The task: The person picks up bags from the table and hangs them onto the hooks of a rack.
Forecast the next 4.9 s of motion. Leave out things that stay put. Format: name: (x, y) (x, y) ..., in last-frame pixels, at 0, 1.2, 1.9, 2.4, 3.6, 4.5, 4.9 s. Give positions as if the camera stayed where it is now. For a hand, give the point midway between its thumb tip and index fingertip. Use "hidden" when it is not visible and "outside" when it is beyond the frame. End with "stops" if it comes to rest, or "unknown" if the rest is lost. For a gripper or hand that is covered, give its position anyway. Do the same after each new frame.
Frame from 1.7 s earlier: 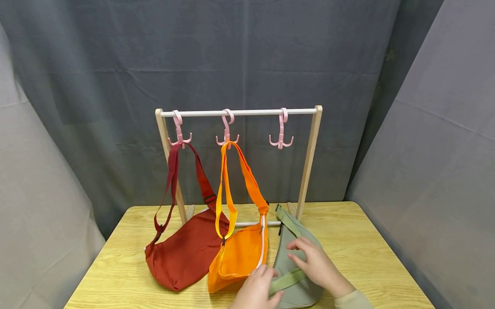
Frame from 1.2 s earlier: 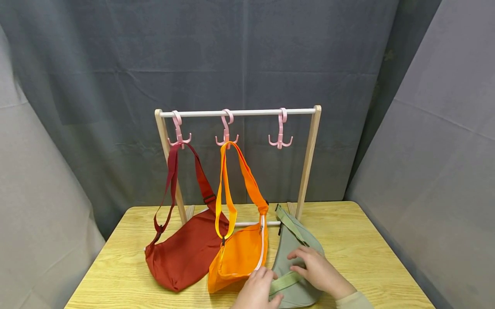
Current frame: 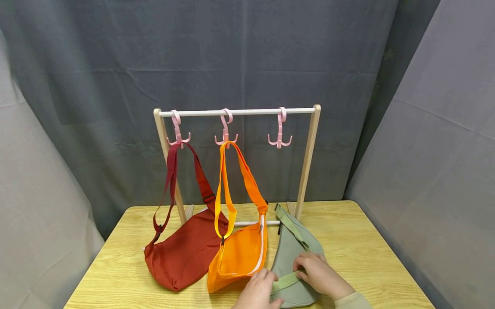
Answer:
left hand: (288, 287) (285, 279) (285, 276) (285, 274) (282, 269) stops
right hand: (301, 272) (293, 264) (289, 265) (287, 266) (293, 258) stops

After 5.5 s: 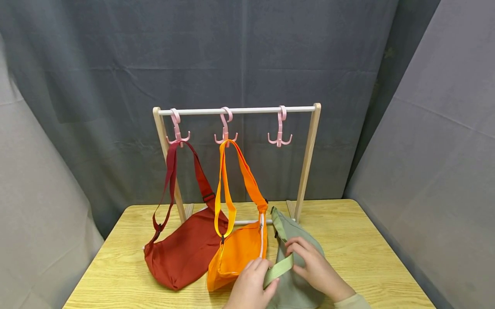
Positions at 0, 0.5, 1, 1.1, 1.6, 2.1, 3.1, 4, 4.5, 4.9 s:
green shoulder bag: (293, 272) (294, 272) (296, 272) (296, 272) (298, 272) (300, 272) (301, 270) stops
left hand: (283, 270) (282, 270) (280, 267) (280, 267) (278, 263) (277, 257) (274, 246) (269, 241) (269, 234) (269, 229)
right hand: (295, 257) (293, 254) (294, 248) (294, 247) (296, 241) (297, 235) (298, 227) (300, 222) (300, 215) (301, 210)

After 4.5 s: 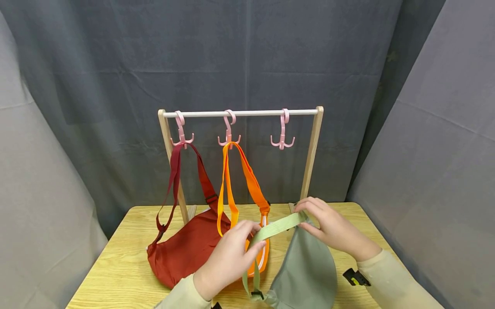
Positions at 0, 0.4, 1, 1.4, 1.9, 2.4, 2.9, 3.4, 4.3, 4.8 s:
green shoulder bag: (305, 270) (305, 270) (305, 270) (304, 270) (303, 269) (298, 269) (295, 269) (294, 269) (291, 267) (287, 265)
left hand: (271, 236) (271, 230) (272, 226) (274, 224) (275, 219) (273, 213) (273, 208) (273, 200) (271, 193) (271, 187)
right hand: (302, 217) (303, 212) (302, 207) (303, 202) (302, 195) (304, 189) (307, 185) (308, 182) (306, 179) (307, 176)

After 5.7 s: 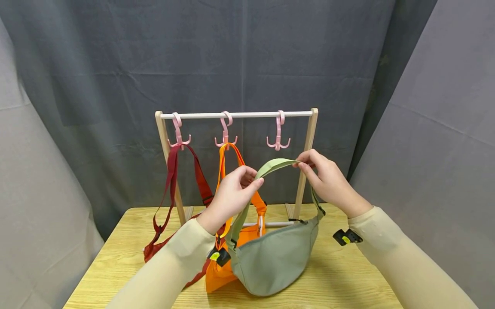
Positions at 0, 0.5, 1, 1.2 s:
left hand: (268, 179) (267, 174) (265, 168) (265, 166)
right hand: (304, 164) (302, 160) (298, 153) (298, 152)

